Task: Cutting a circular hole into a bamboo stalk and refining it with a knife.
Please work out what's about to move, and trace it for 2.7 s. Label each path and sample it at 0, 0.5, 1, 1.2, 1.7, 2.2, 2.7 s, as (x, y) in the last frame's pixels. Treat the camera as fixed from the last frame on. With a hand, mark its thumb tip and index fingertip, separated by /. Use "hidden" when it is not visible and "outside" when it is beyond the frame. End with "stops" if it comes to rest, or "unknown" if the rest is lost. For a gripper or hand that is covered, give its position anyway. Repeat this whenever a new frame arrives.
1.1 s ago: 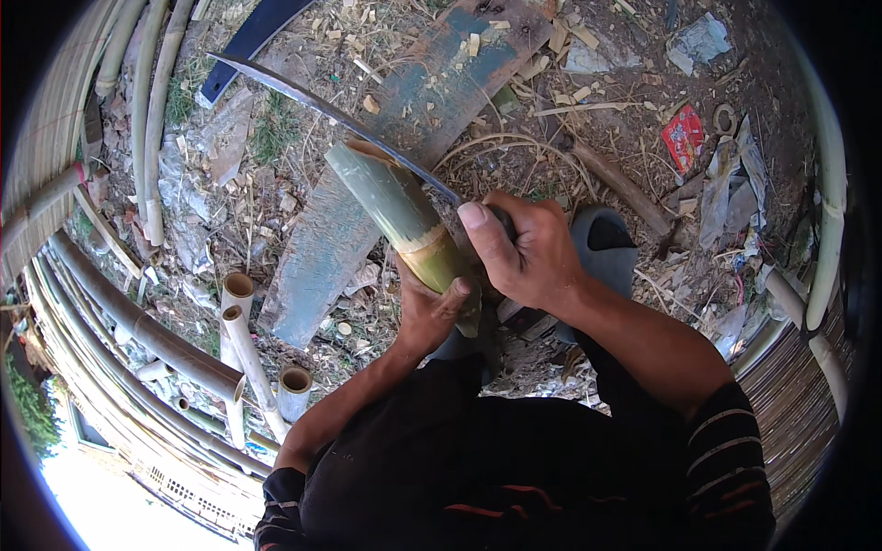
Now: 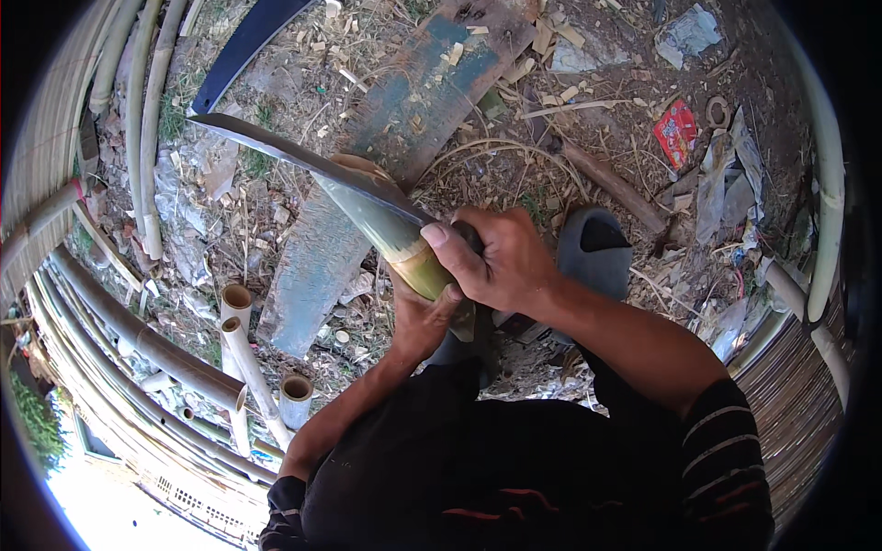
short green bamboo segment: (395, 240) (391, 246) (371, 256) (374, 292) (312, 202) (305, 166) (292, 178)
long knife with dark handle: (345, 176) (372, 191) (418, 124) (401, 94) (383, 105) (413, 116) (366, 158)
left hand: (460, 286)/(420, 248) (454, 294)/(419, 254) (398, 313)/(376, 265) (274, 350)/(361, 279) (197, 260)/(245, 194) (221, 110)/(252, 122) (199, 130)/(233, 135)
right hand: (429, 231)/(455, 242) (425, 223)/(467, 241) (467, 194)/(491, 230) (466, 194)/(479, 163) (417, 211)/(435, 188) (453, 211)/(478, 199) (447, 215)/(471, 238)

